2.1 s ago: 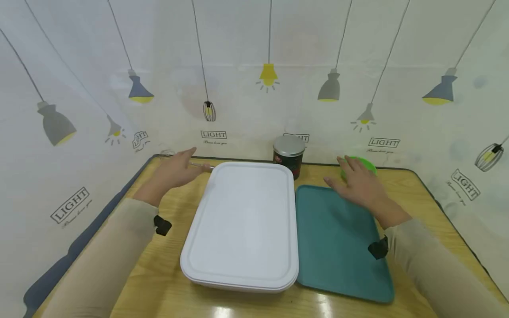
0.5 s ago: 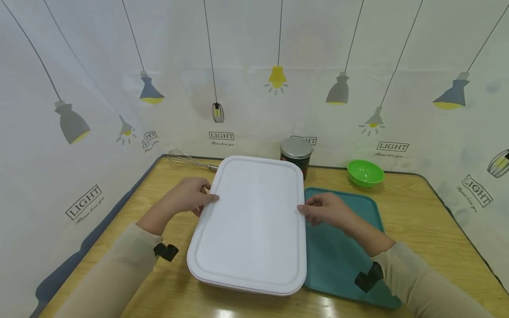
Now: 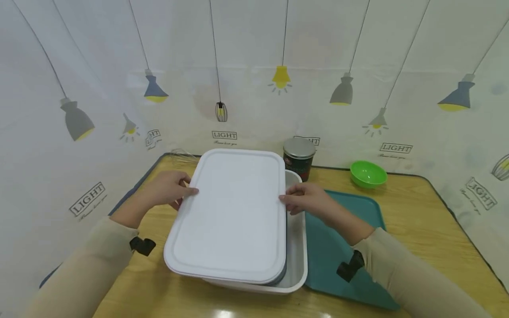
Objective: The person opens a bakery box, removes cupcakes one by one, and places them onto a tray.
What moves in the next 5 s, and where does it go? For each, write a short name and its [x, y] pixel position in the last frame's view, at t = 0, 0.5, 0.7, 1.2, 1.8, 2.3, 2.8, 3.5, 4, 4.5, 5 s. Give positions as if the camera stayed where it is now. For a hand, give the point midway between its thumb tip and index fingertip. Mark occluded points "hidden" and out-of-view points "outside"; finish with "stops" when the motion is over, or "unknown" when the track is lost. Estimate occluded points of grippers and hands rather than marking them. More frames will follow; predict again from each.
white rectangular box lid: [232, 211] [190, 205] [177, 203] [162, 203] [161, 212] [162, 218] stops
left hand: [200, 188] [162, 182] [149, 181] [135, 186] [138, 198] [146, 192] [192, 169] [225, 171] [231, 174] stops
right hand: [281, 197] [242, 191] [229, 191] [211, 192] [208, 193] [215, 187] [248, 206] [267, 231] [264, 244] [262, 252] [261, 257]

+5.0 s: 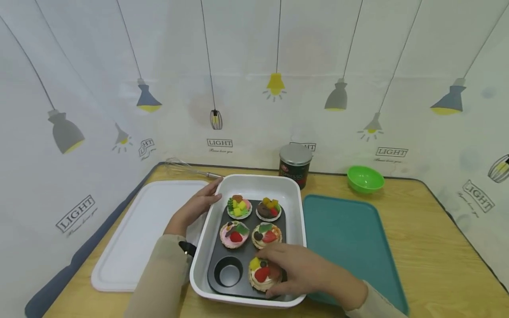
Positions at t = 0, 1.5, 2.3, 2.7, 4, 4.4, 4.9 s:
cream cupcake with strawberry and yellow fruit: [266, 274] [282, 242] [325, 190] [324, 197] [318, 198] stops
right hand: [259, 268] [277, 238] [317, 187] [320, 192] stops

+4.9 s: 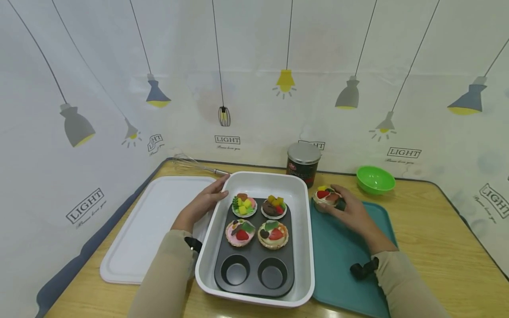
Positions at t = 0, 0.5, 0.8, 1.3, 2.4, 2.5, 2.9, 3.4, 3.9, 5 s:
right hand: [324, 192] [324, 188] [319, 185] [288, 217] [272, 232] stops

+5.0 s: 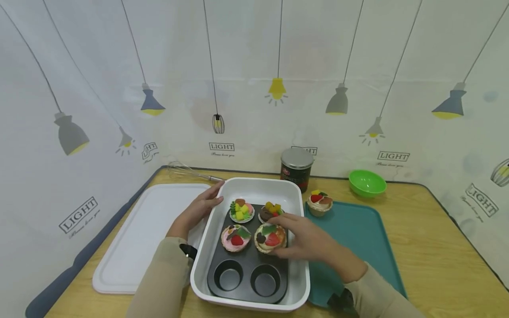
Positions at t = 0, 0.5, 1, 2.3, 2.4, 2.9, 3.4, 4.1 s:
cream cupcake with strawberry, leaf and dark berry: [270, 238] [274, 232] [288, 219] [356, 195] [353, 199] [350, 203] stops
right hand: [270, 234] [274, 229] [287, 218] [350, 192] [349, 195] [347, 199] stops

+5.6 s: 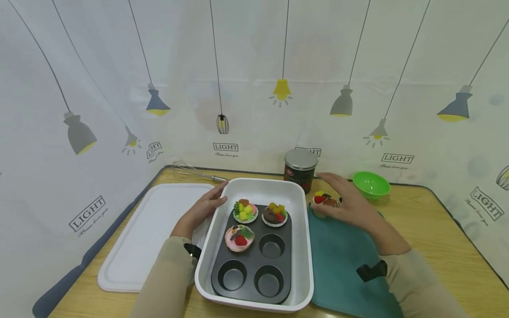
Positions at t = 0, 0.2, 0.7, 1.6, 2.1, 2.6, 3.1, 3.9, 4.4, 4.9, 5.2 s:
pink frosted cupcake with strawberry: [239, 238] [239, 238] [239, 238] [239, 238] [239, 239] [238, 240] [238, 242] [237, 240] [238, 236] [244, 226] [253, 220]
right hand: [312, 189] [294, 192] [249, 205] [234, 232] [237, 237] [235, 238] [235, 239] [234, 237] [234, 234] [240, 225] [247, 219]

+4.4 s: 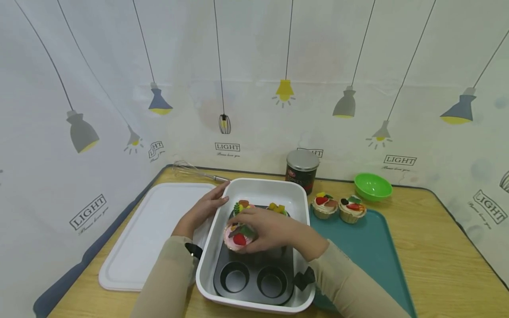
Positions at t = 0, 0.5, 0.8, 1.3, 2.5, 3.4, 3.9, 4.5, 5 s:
pink frosted cupcake with strawberry: [239, 237] [246, 226] [254, 221] [281, 214] [332, 224] [328, 228] stops
right hand: [235, 234] [241, 225] [249, 220] [276, 213] [323, 219] [321, 223] stops

